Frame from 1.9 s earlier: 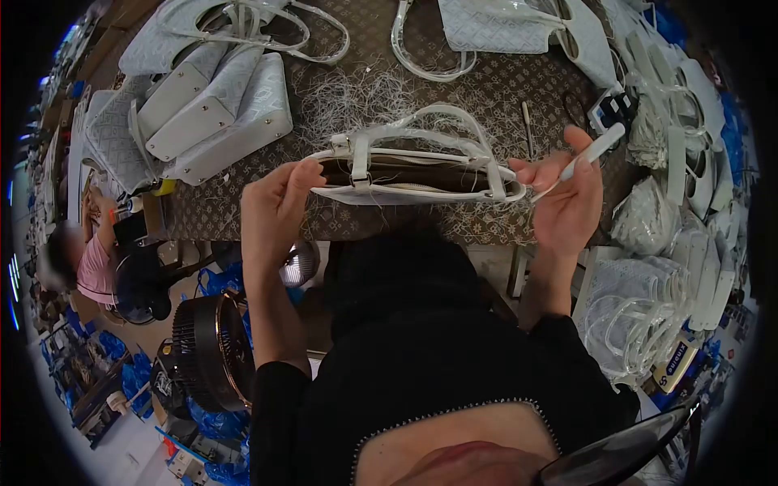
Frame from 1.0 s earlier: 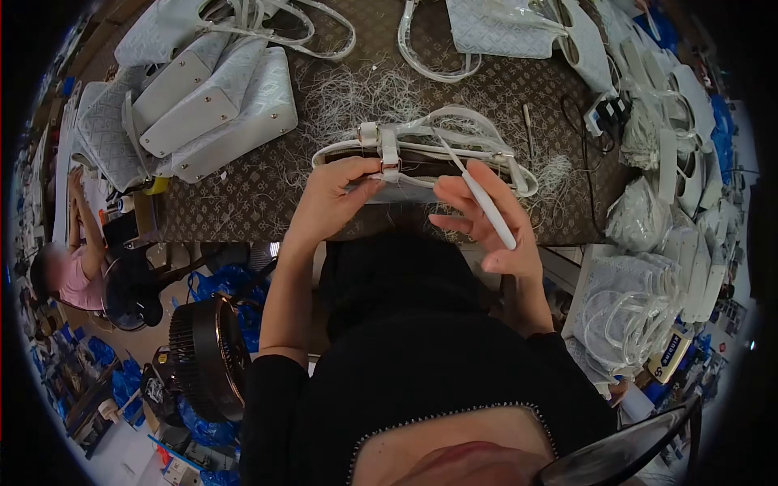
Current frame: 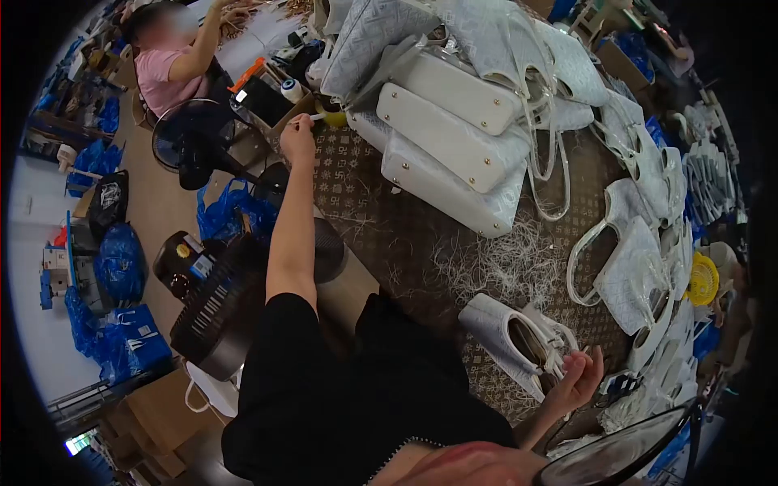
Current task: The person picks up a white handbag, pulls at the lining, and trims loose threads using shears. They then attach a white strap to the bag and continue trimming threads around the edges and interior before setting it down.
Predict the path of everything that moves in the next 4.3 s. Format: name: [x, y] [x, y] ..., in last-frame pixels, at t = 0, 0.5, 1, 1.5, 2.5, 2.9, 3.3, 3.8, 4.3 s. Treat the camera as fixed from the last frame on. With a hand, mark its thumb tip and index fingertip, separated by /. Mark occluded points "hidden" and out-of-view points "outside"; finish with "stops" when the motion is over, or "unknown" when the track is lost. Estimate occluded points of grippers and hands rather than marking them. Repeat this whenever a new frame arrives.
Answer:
white handbag: [517, 344] [511, 325] [518, 326] [566, 356] [567, 377] [571, 372] stops
black thread snips: hidden hidden hidden [397, 144] [523, 388] [526, 379] [526, 375] [530, 374] [533, 378]
left hand: [303, 113]/[306, 116] [319, 96]/[317, 92] [314, 90]/[309, 91] [373, 145]/[377, 135] [531, 368]/[541, 362] [528, 370]/[538, 362] [528, 370]/[537, 362] [531, 370]/[539, 363] [529, 375]/[540, 367]
right hand: [583, 362]/[598, 348] [584, 352]/[600, 341] [579, 359]/[593, 350] [554, 391]/[573, 383] [521, 382]/[527, 381] [525, 375]/[525, 377] [525, 371]/[526, 375] [528, 369]/[528, 374] [538, 381]/[529, 379]

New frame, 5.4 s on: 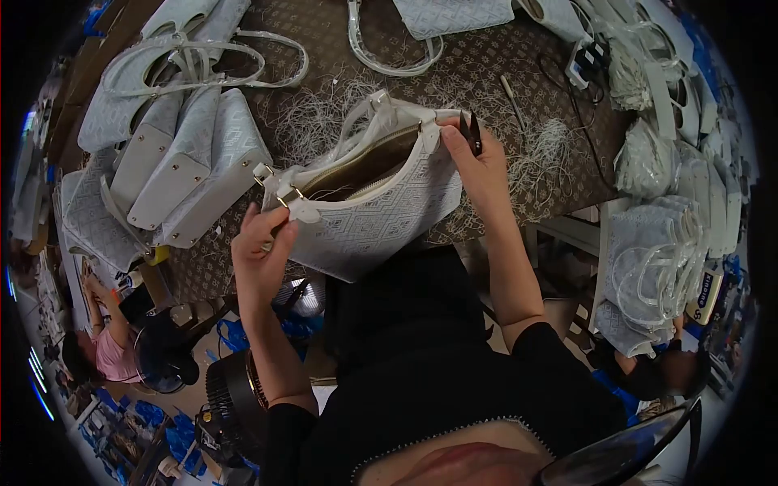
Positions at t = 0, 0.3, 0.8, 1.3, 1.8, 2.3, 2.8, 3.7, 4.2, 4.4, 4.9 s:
white handbag: [367, 194] [376, 210] [376, 222] [381, 209] [374, 222] [393, 195] [417, 184] [431, 166] [434, 165] [436, 164] [441, 161]
black thread snips: [470, 132] [475, 149] [478, 176] [453, 189] [485, 197] [426, 179] [430, 148] [435, 123] [437, 119] [437, 117] [430, 110]
left hand: [293, 225]/[291, 209] [386, 172]/[394, 125] [438, 167]/[442, 139] [417, 145]/[431, 139] [423, 141]/[412, 113] [366, 135]/[365, 132] [391, 102]/[390, 107] [405, 76]/[406, 83] [407, 75]/[409, 81] [408, 72]/[410, 80] [412, 70]/[414, 79]
right hand: [448, 128]/[442, 121] [441, 144]/[437, 146] [491, 158]/[471, 152] [443, 195]/[448, 191] [489, 187]/[485, 186] [420, 187]/[418, 181] [416, 152]/[419, 141] [422, 122]/[428, 116] [422, 117]/[429, 109] [421, 115]/[427, 106] [429, 105]/[438, 109]

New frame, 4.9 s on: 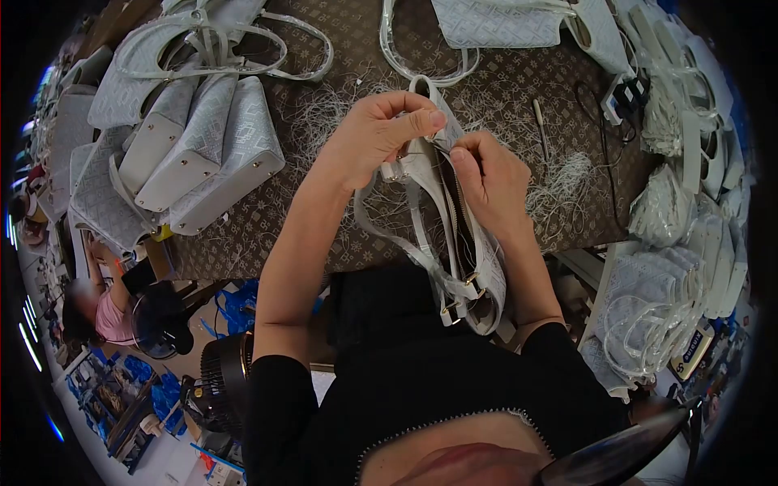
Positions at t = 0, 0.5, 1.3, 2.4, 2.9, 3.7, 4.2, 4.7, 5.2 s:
white handbag: [452, 219] [452, 225] [431, 211] [438, 204] [411, 216] [405, 234] stops
black thread snips: [452, 154] [455, 159] [478, 117] [570, 189] [542, 193] [561, 269] [497, 298] [494, 290] [488, 283]
left hand: [440, 113]/[441, 119] [441, 120]/[442, 125] [481, 39]/[464, 8] [409, 281]/[451, 266] [404, 292]/[425, 267] [488, 287]/[492, 272] [472, 285]/[485, 272] [469, 283]/[481, 270] [469, 283]/[473, 275]
right hand: [452, 151]/[462, 152] [444, 165]/[461, 157] [435, 125]/[439, 78] [554, 186]/[550, 162] [518, 193]/[517, 178] [557, 259]/[544, 248] [497, 286]/[493, 320] [494, 281]/[493, 318] [494, 270]/[495, 309]

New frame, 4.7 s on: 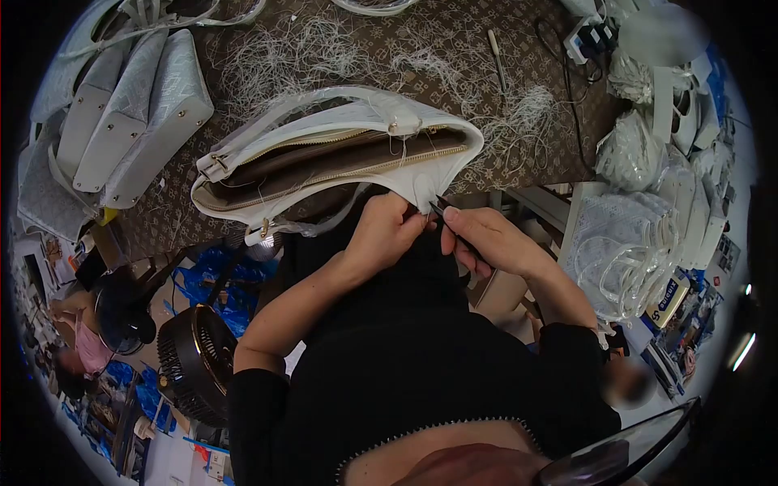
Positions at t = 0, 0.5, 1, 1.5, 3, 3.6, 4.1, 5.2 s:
white handbag: [340, 158] [341, 160] [327, 158] [315, 164] [317, 184] [308, 180] [304, 178] [335, 190]
black thread snips: [452, 219] [444, 211] [454, 201] [462, 193] [329, 264] [331, 236] [315, 194] [311, 191]
left hand: [421, 216]/[435, 200] [422, 215]/[426, 205] [373, 262]/[354, 258] [282, 237]/[300, 221] [312, 266]/[317, 241] [308, 262]/[315, 250] [237, 147]/[250, 148] [261, 152]/[291, 174]
right hand: [450, 207]/[454, 254] [449, 194]/[455, 243] [420, 208]/[423, 176] [436, 199]/[440, 165] [316, 235]/[325, 282] [317, 210]/[312, 248] [318, 192]/[303, 186] [302, 204]/[321, 189]

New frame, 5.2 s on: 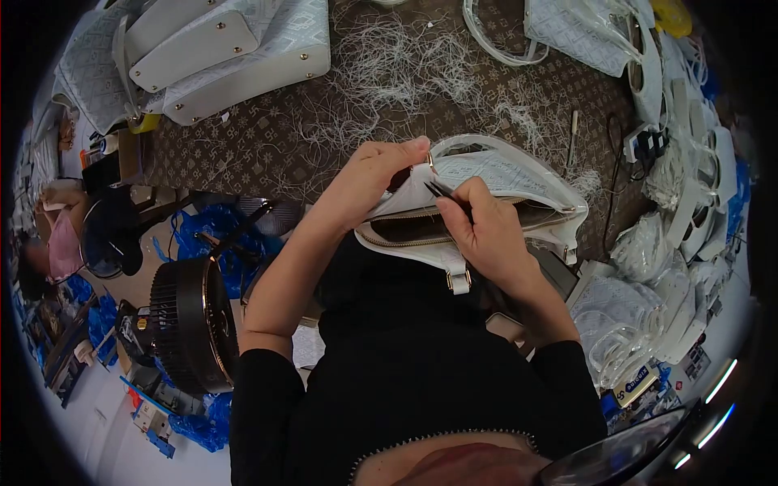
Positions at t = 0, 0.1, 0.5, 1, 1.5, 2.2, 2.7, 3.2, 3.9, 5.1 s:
black thread snips: [451, 198] [450, 198] [448, 198] [443, 196] [442, 199] [439, 199] [439, 195] [476, 173] [473, 171] [573, 204]
left hand: [419, 141]/[431, 174] [420, 143]/[431, 175] [425, 142]/[431, 182] [424, 148]/[433, 180] [424, 144]/[426, 185] [429, 150]/[430, 187] [426, 150]/[430, 185] [409, 183]/[413, 175] [318, 154]/[303, 123] [542, 184]/[516, 192]
right hand: [441, 206]/[458, 200] [439, 206]/[458, 200] [440, 203]/[456, 200] [442, 202]/[456, 201] [445, 199]/[459, 209] [445, 197]/[458, 208] [437, 201]/[455, 206] [433, 179]/[448, 168] [434, 176]/[447, 165] [573, 208]/[573, 196]

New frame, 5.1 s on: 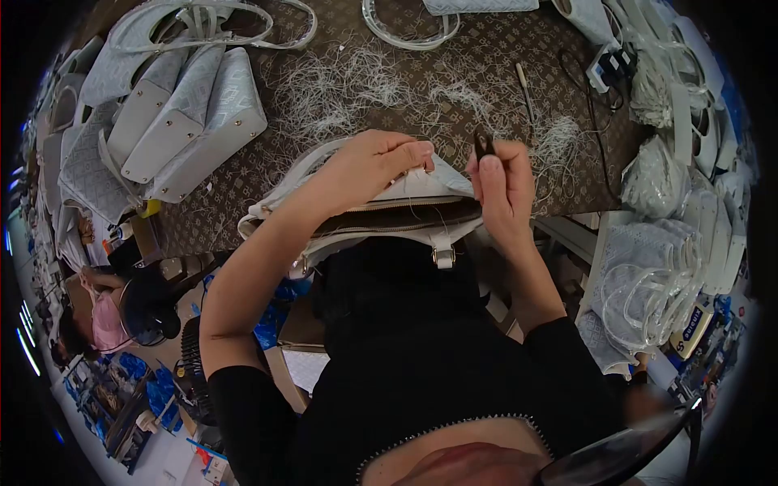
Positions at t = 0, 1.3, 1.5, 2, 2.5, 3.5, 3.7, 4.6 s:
white handbag: [377, 209] [361, 198] [360, 199] [360, 200] [364, 200] [370, 203] [369, 203] [361, 208]
black thread snips: [485, 153] [442, 180] [439, 177] [441, 170] [522, 155] [473, 149] [523, 123] [470, 244]
left hand: [431, 148]/[422, 167] [422, 122]/[421, 158] [422, 123]/[422, 160] [426, 123]/[423, 159] [427, 123]/[423, 161] [429, 136]/[424, 165] [429, 132]/[424, 162] [420, 127]/[423, 144]
right hand: [484, 157]/[484, 145] [432, 180]/[449, 183] [426, 175]/[444, 180] [435, 164]/[453, 176] [532, 129]/[511, 148] [459, 173]/[469, 184] [504, 145]/[517, 166] [439, 261]/[425, 242]

